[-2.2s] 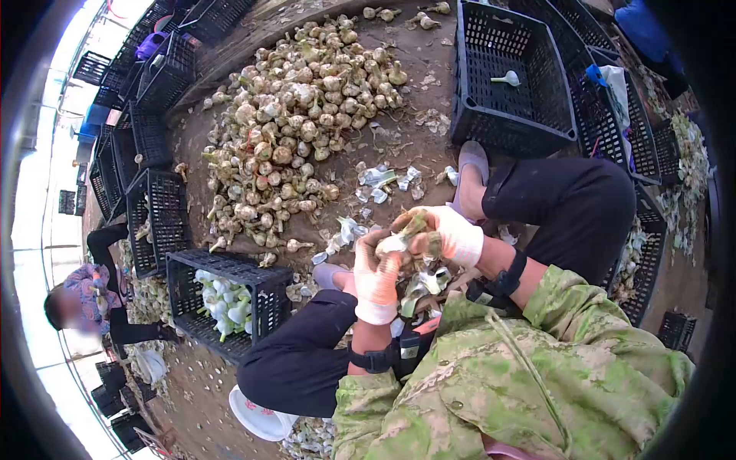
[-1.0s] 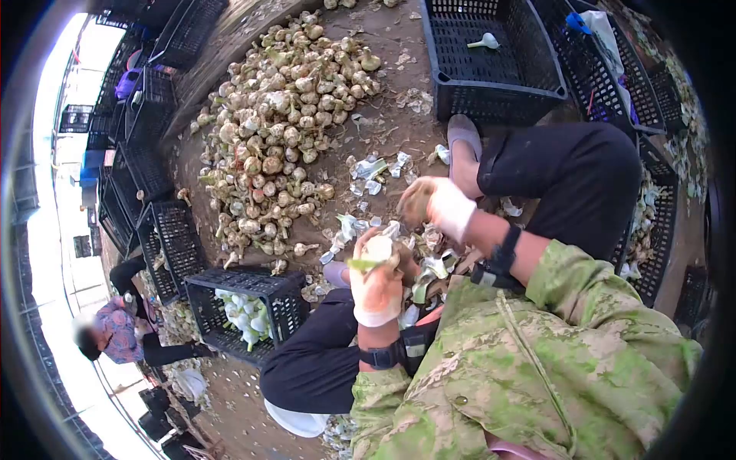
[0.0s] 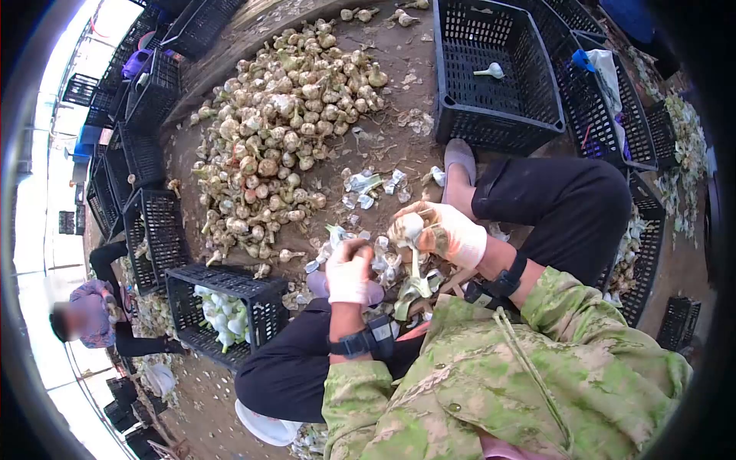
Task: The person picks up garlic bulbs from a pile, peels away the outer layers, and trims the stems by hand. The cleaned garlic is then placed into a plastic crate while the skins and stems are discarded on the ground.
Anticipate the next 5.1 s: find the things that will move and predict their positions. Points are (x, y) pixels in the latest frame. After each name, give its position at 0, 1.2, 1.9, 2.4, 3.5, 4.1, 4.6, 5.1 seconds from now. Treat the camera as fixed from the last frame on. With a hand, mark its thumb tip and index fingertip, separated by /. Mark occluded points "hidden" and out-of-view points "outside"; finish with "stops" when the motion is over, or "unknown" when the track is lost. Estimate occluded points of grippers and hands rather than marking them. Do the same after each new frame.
garlic bulb: (408, 229) (415, 222) (416, 235) (424, 231) (418, 243) (479, 140) (489, 58) (489, 58)
left hand: (369, 247)/(366, 242) (386, 243)/(380, 233) (398, 252)/(395, 245) (403, 266)/(380, 236) (414, 229)/(410, 229) (365, 255)/(359, 248) (325, 196)/(316, 188) (388, 238)/(366, 210)
right hand: (415, 241)/(394, 219) (402, 244)/(398, 213) (411, 211)/(389, 230) (430, 189)/(393, 217) (425, 207)/(407, 236) (470, 147)/(446, 165) (399, 228)/(388, 231) (389, 210)/(388, 209)

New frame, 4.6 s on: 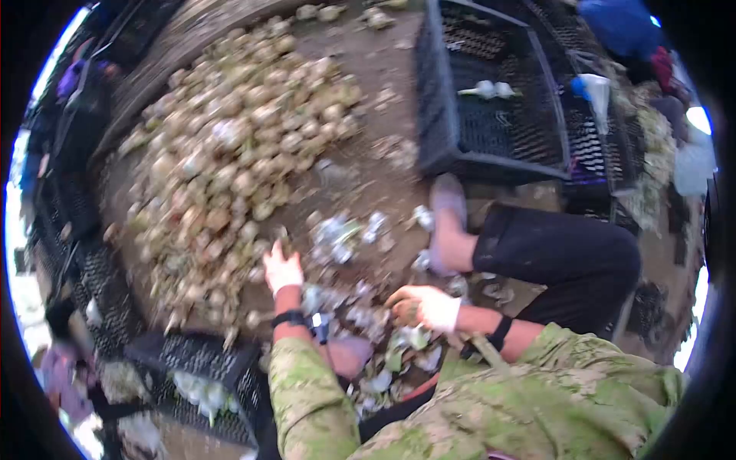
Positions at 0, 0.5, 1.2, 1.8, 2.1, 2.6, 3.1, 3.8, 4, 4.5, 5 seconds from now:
garlic bulb: hidden (378, 297) (375, 328) (340, 341) (377, 308) (382, 301) (393, 298) (406, 306) (393, 304) (528, 117) hidden
left hand: (296, 254)/(282, 243) (400, 326)/(372, 302) (413, 381)/(390, 363) (334, 381)/(351, 355) (414, 396)/(381, 357) (403, 365)/(399, 362) (392, 379)/(388, 374) (420, 345)/(413, 332) (346, 340)/(343, 329) (308, 311)/(298, 309) (282, 270)/(271, 266)
right hand: (403, 304)/(389, 305) (400, 298)/(394, 290) (416, 374)/(407, 361) (424, 334)/(412, 318) (425, 376)/(405, 353) (422, 365)/(408, 338) (439, 373)/(402, 339) (444, 366)/(413, 358) (449, 365)/(412, 355) (439, 329)/(403, 303) (390, 304)/(381, 284)

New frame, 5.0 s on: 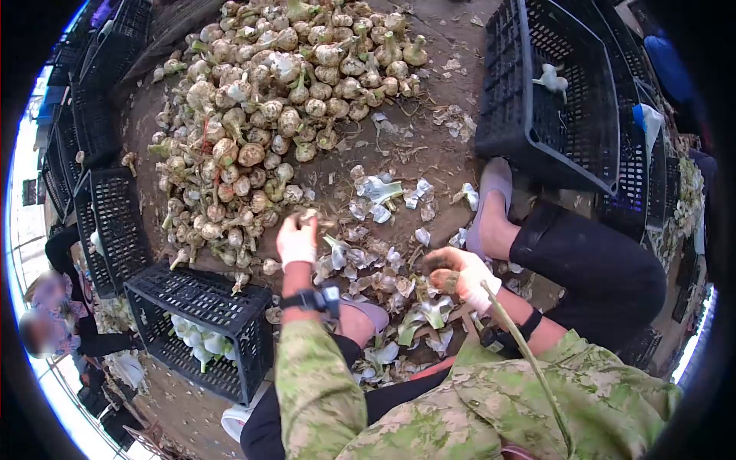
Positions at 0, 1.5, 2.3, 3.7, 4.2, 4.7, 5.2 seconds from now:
garlic bulb: (306, 219) (411, 316) (372, 333) (434, 281) (441, 269) (462, 278) (562, 148)
left hand: (315, 221)/(303, 215) (445, 355)/(447, 332) (404, 387)/(399, 352) (463, 342)/(457, 341) (413, 338)/(403, 321) (454, 328)/(450, 315) (317, 213)/(295, 218)
right hand: (435, 279)/(427, 255) (469, 344)/(458, 331) (457, 360)/(448, 325) (472, 336)/(472, 306) (512, 340)/(476, 310) (504, 300)/(477, 312) (503, 220)/(480, 222)

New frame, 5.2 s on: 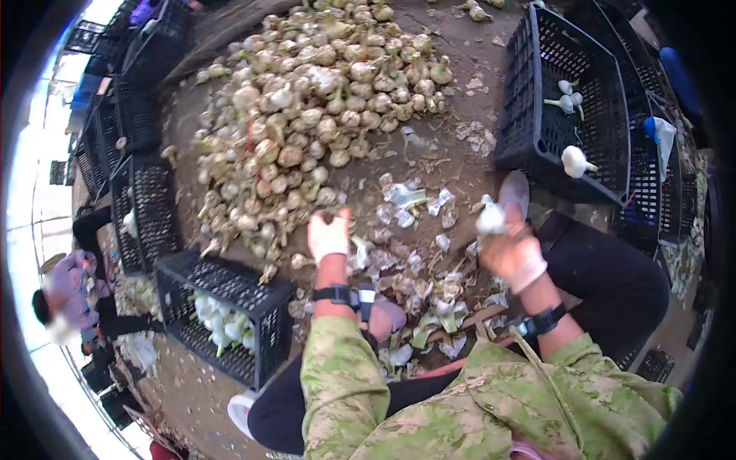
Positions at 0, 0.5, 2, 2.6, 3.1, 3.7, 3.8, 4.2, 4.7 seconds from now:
garlic bulb: (574, 161) hidden (539, 108) stops
garlic bulb: hidden (388, 246) (419, 274) (396, 270) (385, 287) (422, 272) (424, 276) (435, 265) (599, 132)
left hand: (346, 210)/(326, 214) (395, 242)/(386, 220) (452, 343)/(440, 327) (441, 330)/(429, 300) (423, 326)/(444, 303) (446, 343)/(447, 337) (446, 344)/(448, 337) (424, 332)/(422, 324) (360, 271)/(337, 260)
right hand: (511, 221)/(491, 222) (457, 253)/(449, 251) (450, 321)/(445, 310) (464, 320)/(457, 309) (482, 272)/(476, 263) (456, 349)/(453, 312) (455, 350)/(453, 313) (481, 357)/(459, 315) (538, 265)/(518, 239)

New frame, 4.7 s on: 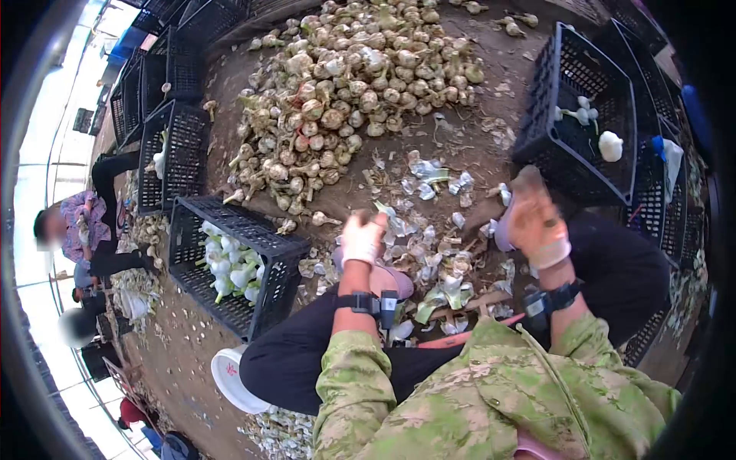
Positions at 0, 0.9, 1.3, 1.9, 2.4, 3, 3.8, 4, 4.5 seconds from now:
garlic bulb: (611, 145) (590, 128) stops
garlic bulb: hidden (427, 248) (426, 254) (412, 247) (434, 240) (447, 244) (589, 154) stops
garlic bulb: hidden hidden hidden hidden hidden hidden hidden (346, 120) (457, 244)
left hand: (381, 223)/(361, 212) (457, 260)/(443, 228) (463, 275)/(452, 248) (419, 241)/(434, 236) (463, 268)/(457, 248) (404, 252)/(407, 243) (340, 127)/(338, 108) (354, 128)/(344, 112) (472, 265)/(443, 222)
right hand: (546, 214)/(529, 190) (465, 237)/(460, 234) (474, 250)/(466, 246) (484, 237)/(480, 236) (472, 270)/(463, 246) (507, 267)/(470, 242) (468, 218)/(457, 218) (468, 216)/(459, 214) (480, 224)/(468, 220)

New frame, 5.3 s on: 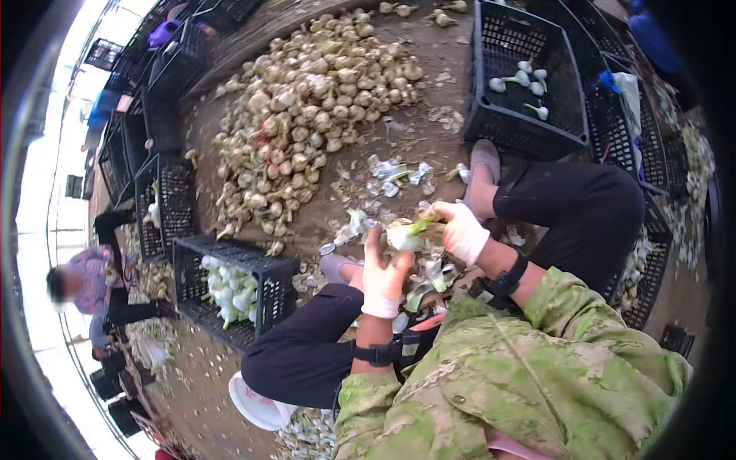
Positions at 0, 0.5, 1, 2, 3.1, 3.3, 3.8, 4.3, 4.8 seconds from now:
garlic bulb: (404, 236) (382, 249) (416, 230) (368, 236) hidden hidden hidden hidden hidden
garlic bulb: hidden hidden hidden hidden (385, 189) (407, 211) (407, 252) (407, 252) (405, 231)
left hand: (408, 252)/(383, 228) (355, 241)/(369, 223) (404, 248)/(398, 234) (383, 247)/(351, 215) (382, 186)/(368, 179) (426, 228)/(390, 197) (430, 261)/(392, 235) (402, 254)/(393, 229) (433, 240)/(391, 215)
right hand: (419, 235)/(417, 228) (430, 239)/(420, 219) (415, 254)/(408, 223) (400, 234)/(389, 234) (416, 200)/(414, 190) (427, 205)/(421, 202) (416, 232)/(410, 228) (423, 244)/(418, 235) (427, 220)/(420, 218)

